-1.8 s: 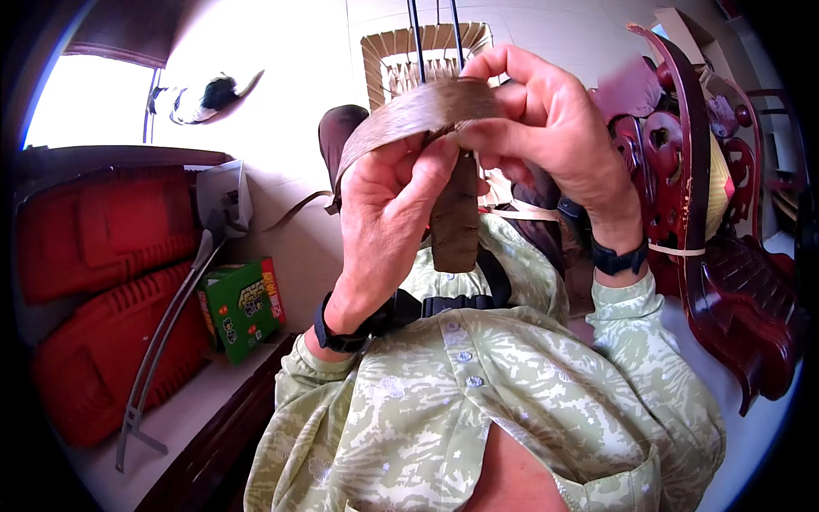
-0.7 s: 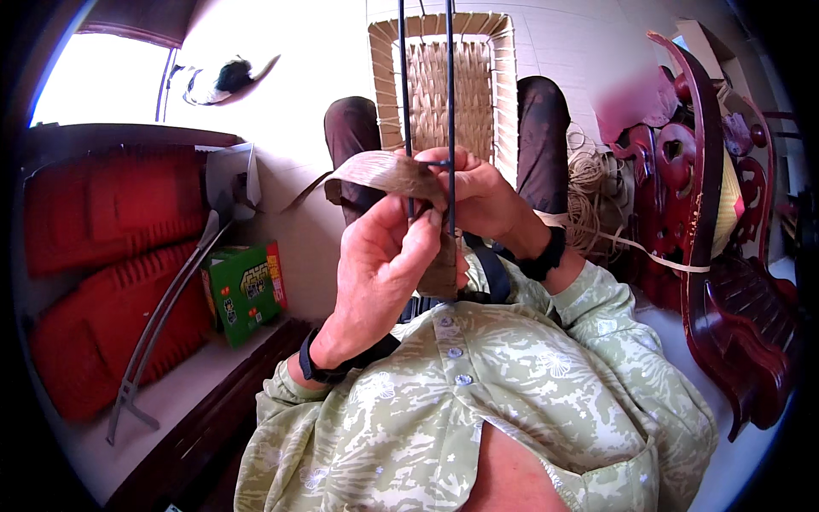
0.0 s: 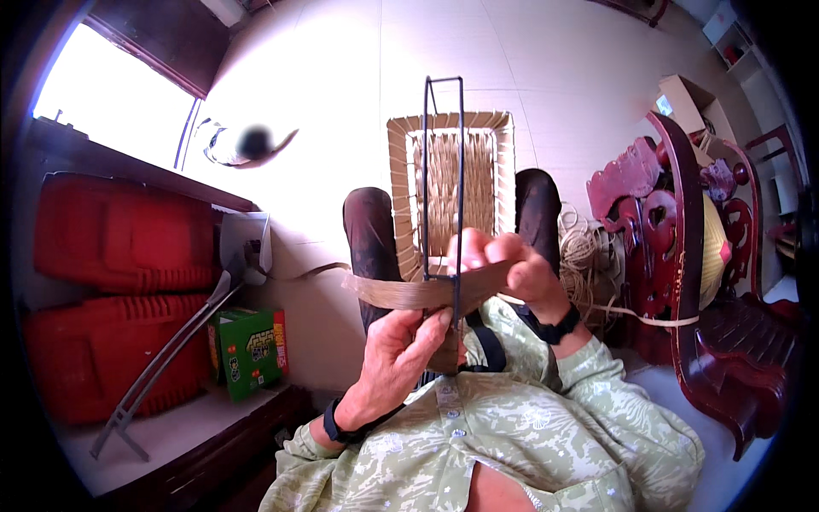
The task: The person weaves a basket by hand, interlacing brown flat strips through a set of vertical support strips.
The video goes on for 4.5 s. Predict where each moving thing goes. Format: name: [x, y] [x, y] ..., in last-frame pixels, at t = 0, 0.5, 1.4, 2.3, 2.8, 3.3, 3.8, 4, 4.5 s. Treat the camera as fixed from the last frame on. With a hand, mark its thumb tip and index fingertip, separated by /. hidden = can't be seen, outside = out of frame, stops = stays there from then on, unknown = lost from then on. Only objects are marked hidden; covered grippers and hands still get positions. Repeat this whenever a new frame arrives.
woven basket with black wire handle: [452, 186] [453, 208] [445, 216] [452, 227] [440, 248] [435, 244] [447, 240] [442, 237] [446, 218]
long brown flat strip: [429, 293] [505, 282] [438, 287] [486, 298] [477, 341] [471, 328] [473, 297] [474, 291] [493, 269]
left hand: [444, 319]/[457, 317] [464, 317]/[475, 305] [456, 306]/[474, 300] [467, 309]/[479, 299] [447, 331]/[420, 265] [448, 313]/[446, 294] [435, 300]/[431, 286] [437, 298]/[430, 281] [457, 282]/[458, 261]
right hand: [517, 284]/[507, 284] [745, 239]/[722, 242] [658, 228]/[672, 231] [496, 289]/[492, 280] [483, 348]/[481, 350] [452, 428]/[461, 417] [493, 302]/[487, 271] [474, 308]/[473, 271] [468, 299]/[462, 275]

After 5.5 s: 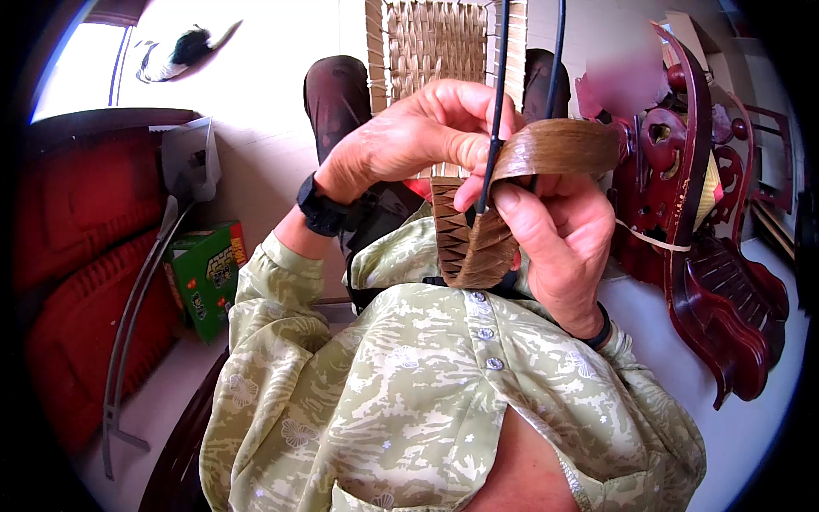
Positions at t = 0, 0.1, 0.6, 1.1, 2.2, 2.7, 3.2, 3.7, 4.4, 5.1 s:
woven basket with black wire handle: [440, 61] [438, 63] [449, 69] [448, 76] [486, 85] [498, 70] [500, 66] [505, 75] [479, 86] [471, 96]
long brown flat strip: [550, 147] [556, 171] [519, 183] [499, 179] [454, 185] [443, 181] [437, 182] [440, 172] [373, 154] [296, 225]
left hand: [497, 160]/[489, 154] [508, 162]/[501, 163] [435, 172]/[473, 189] [392, 187]/[409, 193] [308, 191]/[309, 175] [255, 193]/[263, 173] [242, 196]/[245, 175] [223, 191]/[223, 182] [111, 215]/[110, 226] [411, 192]/[412, 206]
right hand: [500, 196]/[493, 163] [504, 198]/[497, 169] [498, 224]/[498, 196] [494, 212]/[491, 187] [495, 226]/[488, 211] [483, 230]/[467, 206] [483, 227]/[471, 208] [487, 227]/[475, 208] [491, 219]/[517, 238] [512, 195]/[510, 214]

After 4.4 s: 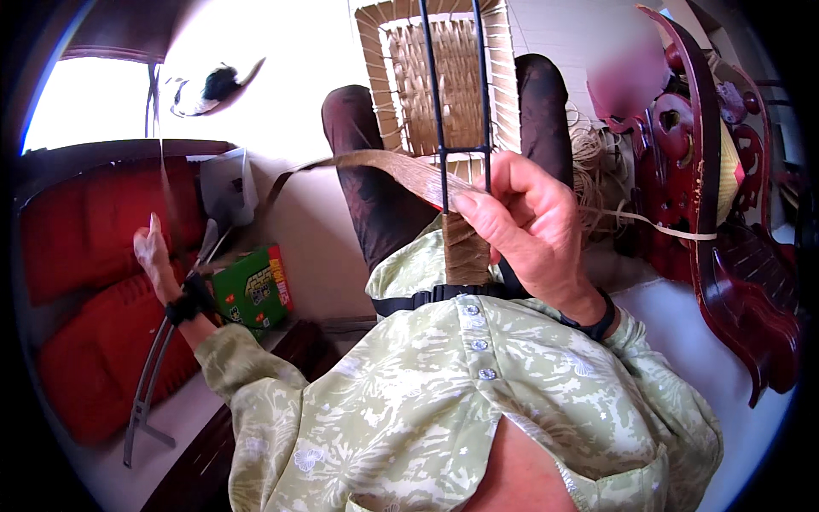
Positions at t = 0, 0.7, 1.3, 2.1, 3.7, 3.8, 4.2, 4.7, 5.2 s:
woven basket with black wire handle: [438, 90] [430, 99] [444, 93] [436, 69] [462, 55] [466, 55] [468, 54] [463, 57] [445, 71]
long brown flat strip: [384, 164] [300, 210] [373, 185] [400, 140] [407, 184] [409, 183] [410, 186] [419, 194] [423, 202]
left hand: [156, 221]/[155, 231] [388, 181]/[393, 194] [464, 172]/[452, 185] [446, 150]/[438, 135] [459, 207]/[472, 195] [459, 205]/[473, 193] [452, 212]/[465, 201] [461, 215]/[477, 203] [477, 220]/[490, 203]
right hand: [463, 201]/[492, 218] [476, 177]/[483, 196] [442, 193]/[474, 172] [482, 152]/[491, 121] [489, 214]/[459, 192] [496, 210]/[467, 188] [486, 213]/[484, 187] [501, 214]/[499, 186] [521, 193]/[524, 179]

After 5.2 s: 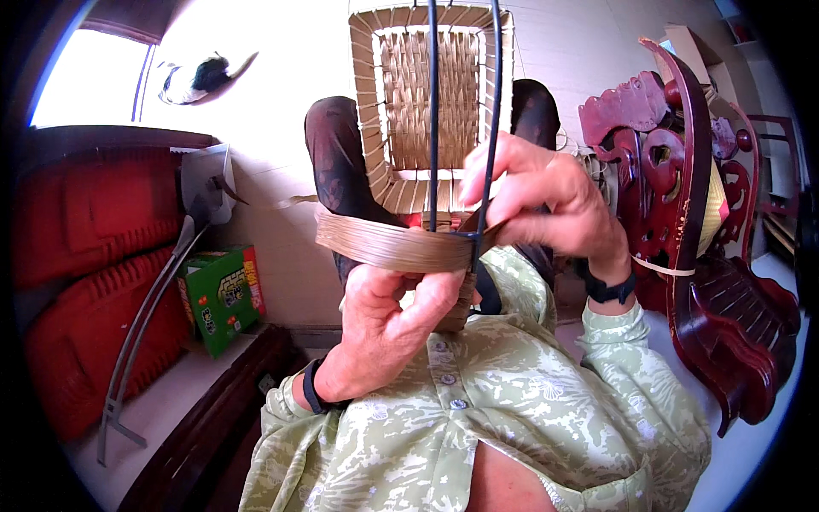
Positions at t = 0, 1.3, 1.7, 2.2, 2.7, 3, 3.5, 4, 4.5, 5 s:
woven basket with black wire handle: [430, 105] [375, 105] [380, 104] [373, 95] [416, 99] [431, 95] [390, 89] [391, 86] [394, 81] [396, 80]
long brown flat strip: [397, 246] [391, 245] [392, 245] [386, 246] [398, 234] [401, 261] [387, 276] stops
left hand: [451, 268]/[466, 250] [471, 273]/[474, 266] [469, 273]/[476, 268] [457, 262]/[464, 270] [461, 259]/[465, 253] [455, 276]/[462, 277] [471, 315]/[467, 300] [473, 315]/[465, 301] [479, 313]/[467, 299] [480, 317]/[475, 297]
right hand: [499, 239]/[503, 225] [439, 56]/[440, 57] [437, 49]/[442, 47] [435, 56]/[436, 56] [513, 279]/[516, 204] [473, 80]/[462, 84] [442, 63]/[445, 63] [437, 59]/[439, 65] stops

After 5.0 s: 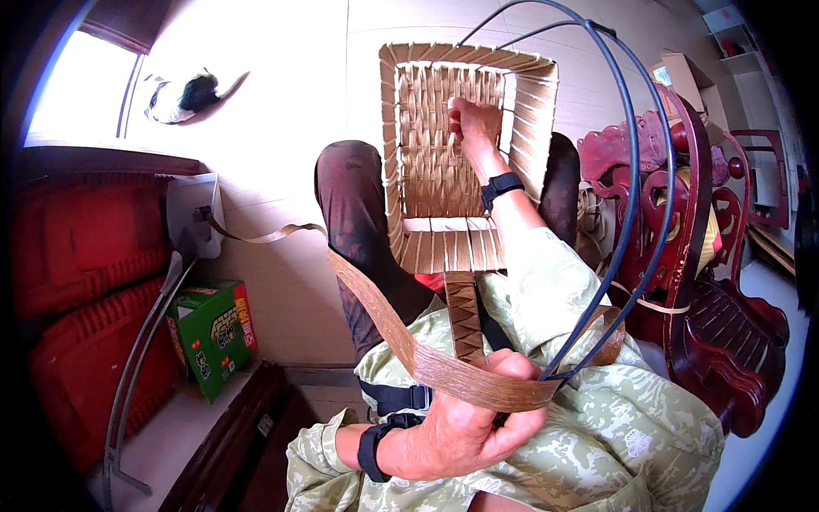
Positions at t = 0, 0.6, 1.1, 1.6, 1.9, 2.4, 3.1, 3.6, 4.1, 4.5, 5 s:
woven basket with black wire handle: [450, 148] [450, 148] [454, 147] [453, 148] [453, 146] [453, 146] [452, 150] [451, 153] [451, 162] [444, 168] [465, 178]
long brown flat strip: [448, 376] [450, 375] [450, 375] [451, 377] [450, 377] [451, 377] [450, 379] [451, 377] [453, 375] [448, 374] [461, 352]
left hand: [539, 406]/[537, 392] [541, 406]/[540, 392] [540, 405]/[541, 389] [538, 403]/[537, 390] [535, 404]/[535, 391] [536, 401]/[535, 388] [536, 401]/[533, 392] [536, 402]/[535, 389] [532, 399]/[528, 389] [530, 396]/[529, 388] [534, 375]/[536, 369]
right hand: [454, 101]/[456, 109] [452, 99]/[451, 107] [453, 99]/[452, 106] [454, 99]/[455, 98] [457, 98]/[455, 83] [460, 94]/[454, 86] [453, 103]/[459, 103] [457, 96]/[460, 97] [446, 135]/[456, 118] [450, 133]/[459, 119] [509, 175]/[499, 181]

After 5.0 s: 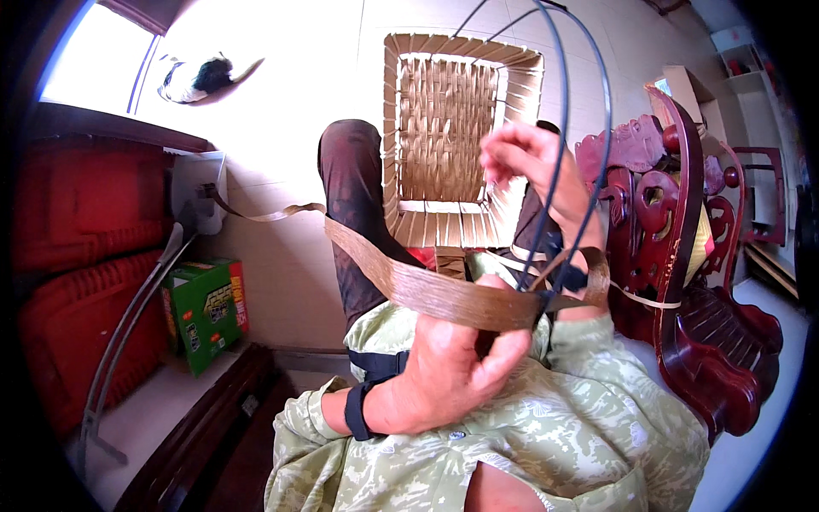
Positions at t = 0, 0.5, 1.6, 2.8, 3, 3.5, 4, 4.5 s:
woven basket with black wire handle: [448, 134] [508, 172] [511, 186] [515, 180] [513, 171] [503, 169] [506, 191] [514, 210]
long brown flat strip: [442, 297] [456, 305] [467, 304] [471, 296] [470, 303] [452, 322] [449, 290] [455, 320]
left hand: [515, 325]/[516, 315] [507, 320]/[513, 304] [504, 310]/[514, 301] [513, 316]/[518, 306] [508, 318]/[514, 304] [510, 317]/[520, 302] [520, 315]/[516, 310] [516, 321]/[520, 295]
right hand: [492, 146]/[485, 154] [559, 269]/[551, 251] [539, 309]/[572, 272] [548, 334]/[564, 278] [529, 342]/[539, 299] [576, 331]/[582, 272] [660, 233]/[661, 227] [526, 331]/[530, 284]

